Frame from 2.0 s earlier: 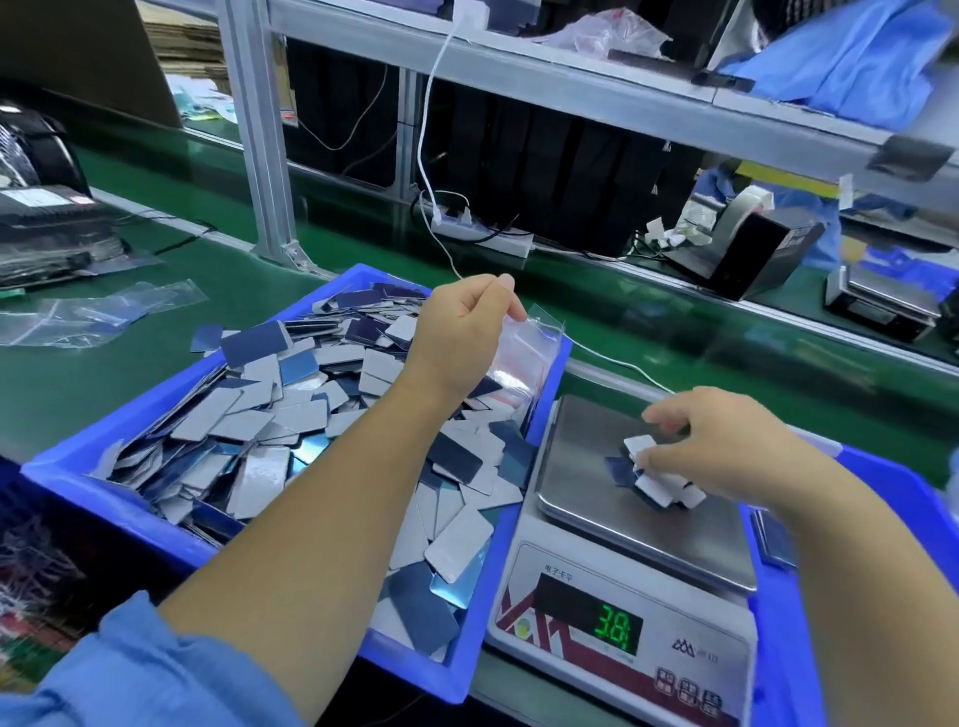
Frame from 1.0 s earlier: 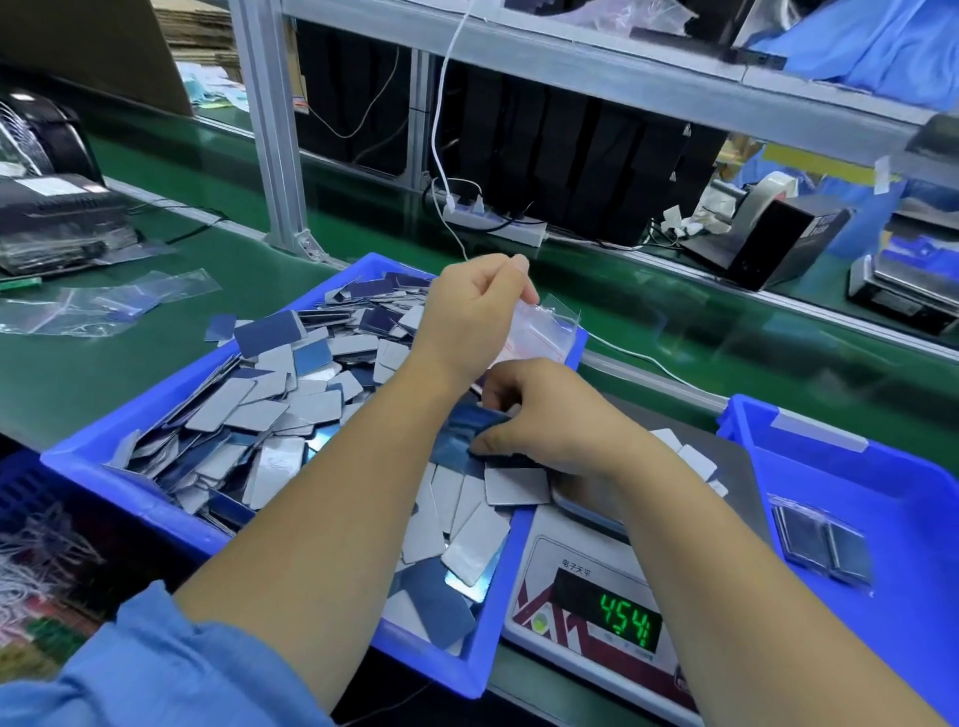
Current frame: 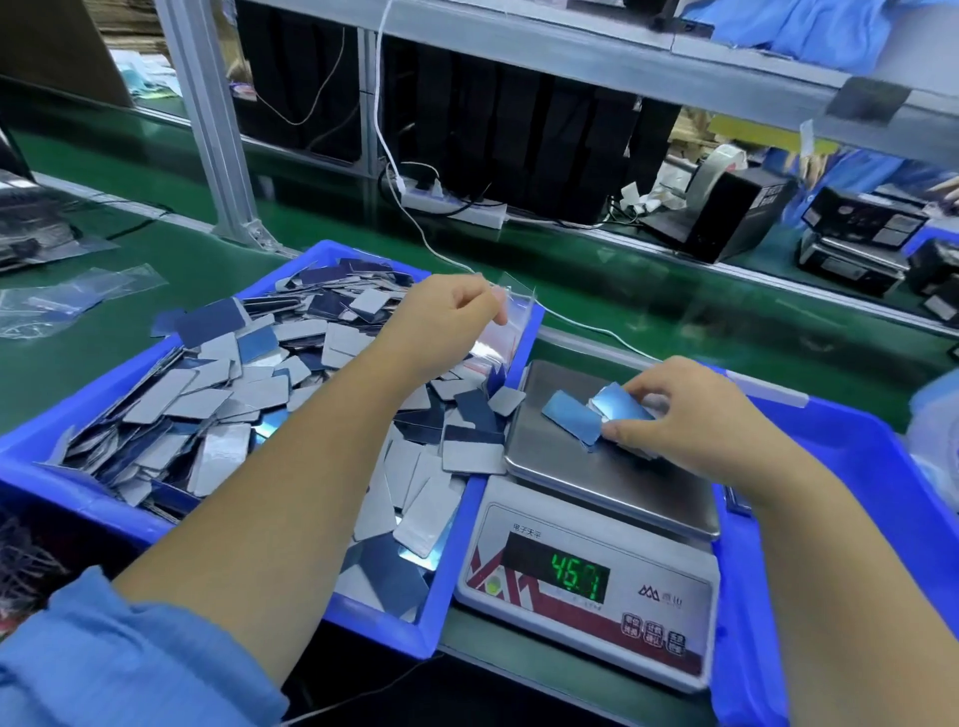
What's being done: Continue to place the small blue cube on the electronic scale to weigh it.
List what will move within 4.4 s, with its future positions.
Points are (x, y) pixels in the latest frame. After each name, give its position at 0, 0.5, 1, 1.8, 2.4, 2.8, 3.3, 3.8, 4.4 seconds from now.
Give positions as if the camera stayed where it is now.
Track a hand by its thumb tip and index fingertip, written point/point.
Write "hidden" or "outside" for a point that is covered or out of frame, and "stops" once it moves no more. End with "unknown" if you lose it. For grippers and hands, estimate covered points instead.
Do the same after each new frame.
handful of small blue plates: (617, 406) (625, 417) (621, 417) (621, 410) (634, 382) (632, 379) (646, 385) (646, 398) (645, 382)
left hand: (494, 292)/(501, 324) (503, 320)/(511, 346) (513, 333)/(514, 351) (513, 334)/(516, 352) (575, 355)/(583, 339) (604, 388)/(610, 389) (605, 397)/(594, 402) (609, 396)/(614, 395) (588, 349)/(594, 346)
right hand: (599, 426)/(608, 412) (633, 380)/(632, 397) (626, 396)/(635, 396) (613, 413)/(622, 400) (626, 379)/(636, 389) (622, 374)/(625, 366) (643, 390)/(650, 371) (643, 391)/(649, 387) (649, 375)/(651, 368)

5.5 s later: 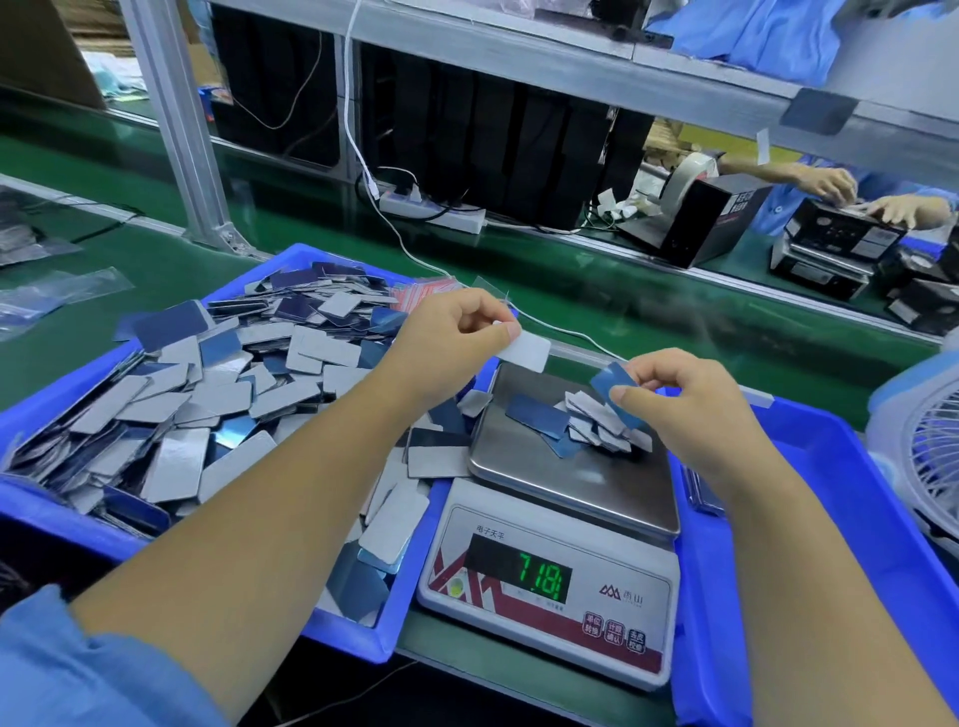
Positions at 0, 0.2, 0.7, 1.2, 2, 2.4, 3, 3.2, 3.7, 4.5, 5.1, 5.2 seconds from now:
batch of small blue and white plates: (592, 424) (592, 424) (592, 424) (592, 424) (607, 425) (579, 443) (591, 408) (592, 405) (600, 394) (606, 394) (563, 421) (563, 421)
handful of small blue plates: (616, 390) (582, 389) (548, 398) hidden hidden hidden hidden hidden hidden hidden hidden hidden
left hand: (512, 324)/(515, 329) (536, 343)/(546, 353) (539, 367)/(556, 366) (434, 342)/(438, 342) (560, 499)/(584, 370) (540, 501)/(576, 415) (574, 402)/(566, 394) (573, 395)/(558, 395) (584, 391)/(568, 384) (601, 436)/(582, 358) (554, 365)/(549, 382) (553, 360)/(544, 381)
right hand: (612, 389)/(622, 396) (578, 396)/(582, 393) (545, 396)/(563, 377) (639, 392)/(645, 387) (577, 497)/(571, 408) (560, 515)/(552, 427) (573, 439)/(608, 440) (568, 433)/(588, 431) (580, 414)/(608, 423) (604, 406)/(627, 412) (568, 478)/(560, 407) (572, 464)/(571, 402)

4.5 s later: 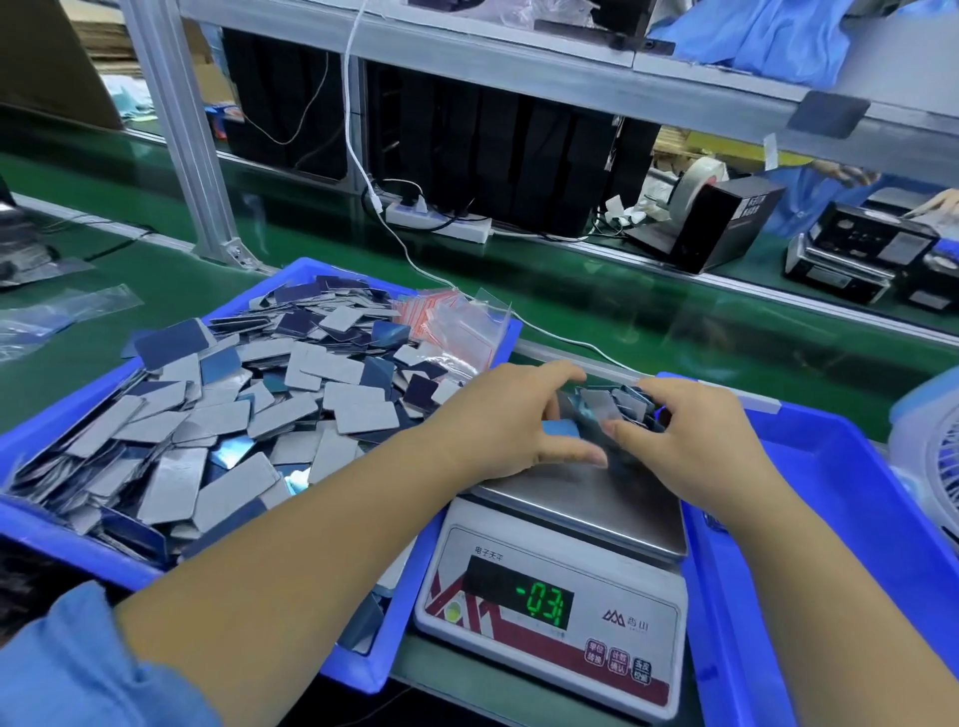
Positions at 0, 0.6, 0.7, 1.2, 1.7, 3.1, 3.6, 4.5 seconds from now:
batch of small blue and white plates: (607, 411) (562, 439) (562, 439) (562, 439) (562, 439) (570, 438) (583, 429) (589, 419)
left hand: (603, 454)/(584, 372) (555, 380)/(550, 397) (553, 375)/(545, 396) (555, 388)/(559, 381) (524, 398)/(552, 344) (534, 446)/(560, 416) (568, 439)/(570, 419) (563, 429)/(575, 376)
right hand: (607, 421)/(631, 427) (567, 499)/(562, 423) (572, 485)/(572, 418) (581, 467)/(587, 419) (571, 481)/(569, 413) (558, 460)/(576, 463) (565, 458)/(579, 422) (559, 442)/(561, 392)

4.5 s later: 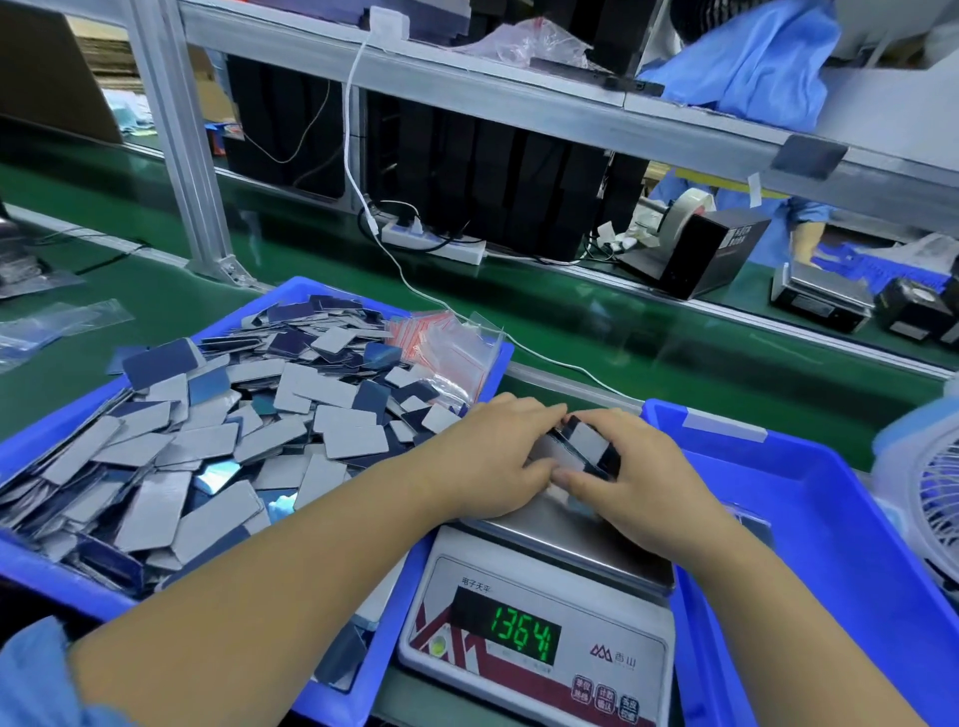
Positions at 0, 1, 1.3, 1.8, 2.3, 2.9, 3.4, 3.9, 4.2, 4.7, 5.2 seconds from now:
batch of small blue and white plates: (578, 448) (587, 471) (580, 471) (573, 452) (576, 445) (573, 460) (573, 450) (569, 457) stops
left hand: (553, 456)/(566, 403) (563, 460)/(579, 413) (562, 462)/(582, 419) (551, 455)/(580, 367) (540, 446)/(586, 412) (552, 438)/(564, 430) (520, 415)/(550, 413) (538, 438)/(556, 415) (543, 442)/(565, 417) (555, 433)/(564, 424) (557, 430)/(561, 427)
right hand: (549, 471)/(551, 420) (622, 469)/(602, 459) (604, 479)/(594, 456) (566, 473)/(577, 420) (568, 461)/(574, 437) (565, 490)/(564, 449) (582, 478)/(575, 447) (579, 486)/(574, 453) (581, 494)/(572, 460) (573, 473)/(572, 456) (565, 479)/(559, 435)

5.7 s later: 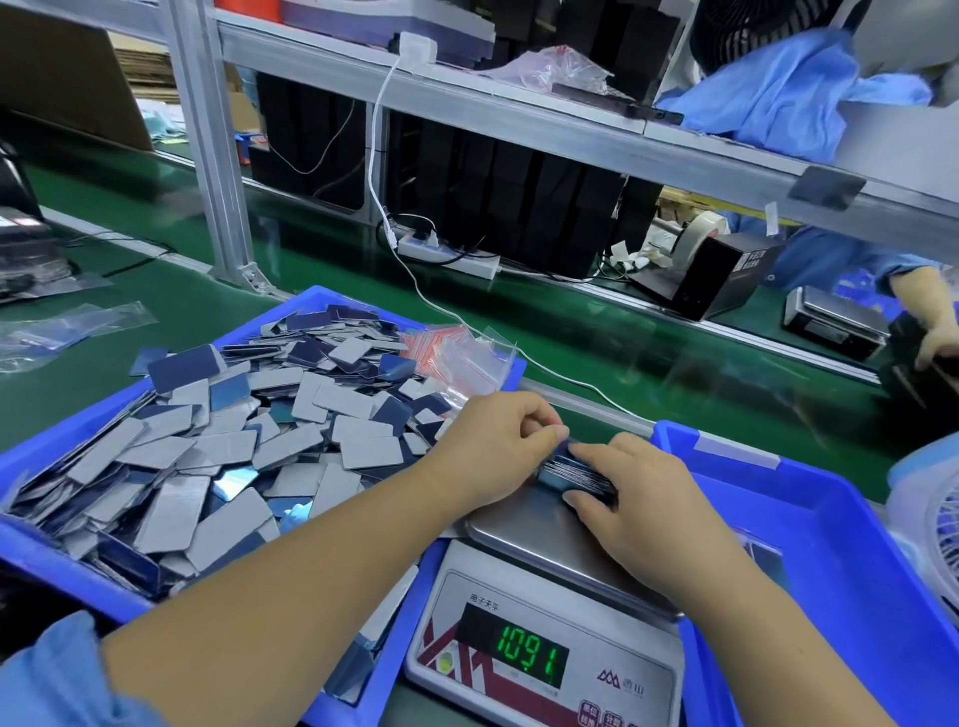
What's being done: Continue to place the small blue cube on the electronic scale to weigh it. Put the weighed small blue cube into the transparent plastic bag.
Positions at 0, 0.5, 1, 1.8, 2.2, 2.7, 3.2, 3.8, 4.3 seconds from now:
batch of small blue and white plates: (575, 475) (602, 467) (605, 470) (597, 469) (604, 445) (602, 443) (605, 435) (592, 444) (595, 471)
small transparent plastic bag: hidden hidden hidden (475, 367) (550, 388) (558, 427) (559, 406) (540, 413) (521, 408)
left hand: (558, 425)/(559, 434) (578, 475)/(597, 418) (572, 491)/(588, 420) (471, 392)/(449, 412) (524, 400)/(539, 400) (534, 423)/(556, 418) (571, 432)/(581, 438) (553, 449)/(569, 450) (555, 417)/(547, 436)
right hand: (564, 489)/(559, 439) (586, 476)/(585, 457) (592, 479)/(574, 459) (591, 477)/(580, 454) (596, 453)/(596, 427) (599, 448)/(591, 427) (599, 450)/(597, 420) (589, 452)/(587, 430) (588, 485)/(583, 466)

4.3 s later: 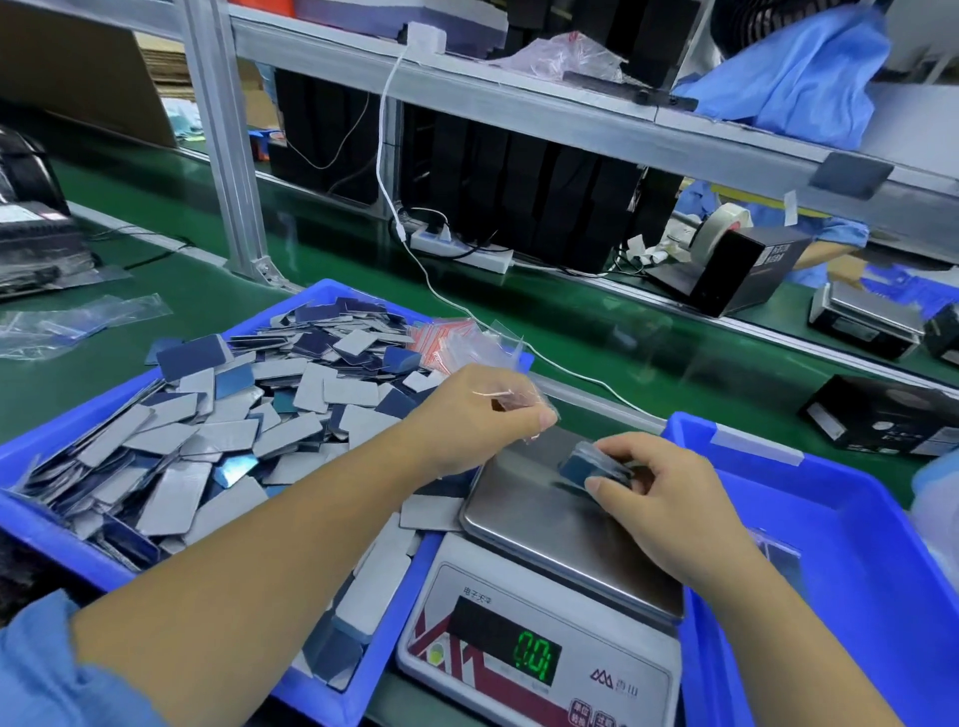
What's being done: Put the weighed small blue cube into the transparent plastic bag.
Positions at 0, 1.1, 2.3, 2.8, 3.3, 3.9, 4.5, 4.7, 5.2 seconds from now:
batch of small blue and white plates: (595, 468) (589, 444) (581, 434) (574, 453) (564, 419) (546, 407) (578, 442) (574, 459) (575, 473)
small transparent plastic bag: (520, 402) (511, 402) (529, 394) (548, 409) (537, 390) (546, 397) (582, 431) (575, 447) (577, 461)
left hand: (555, 412)/(546, 430) (565, 413)/(558, 430) (565, 411)/(567, 411) (577, 457)/(582, 442) (566, 424)/(570, 392) (586, 435)/(587, 418) (580, 451)/(597, 409) (567, 457)/(588, 428) (566, 429)/(563, 425)
right hand: (588, 482)/(583, 462) (580, 459)/(581, 435) (577, 447)/(576, 413) (553, 467)/(574, 432) (580, 445)/(584, 432) (571, 445)/(578, 437) (604, 420)/(604, 421) (578, 435)/(580, 432) (600, 440)/(606, 413)

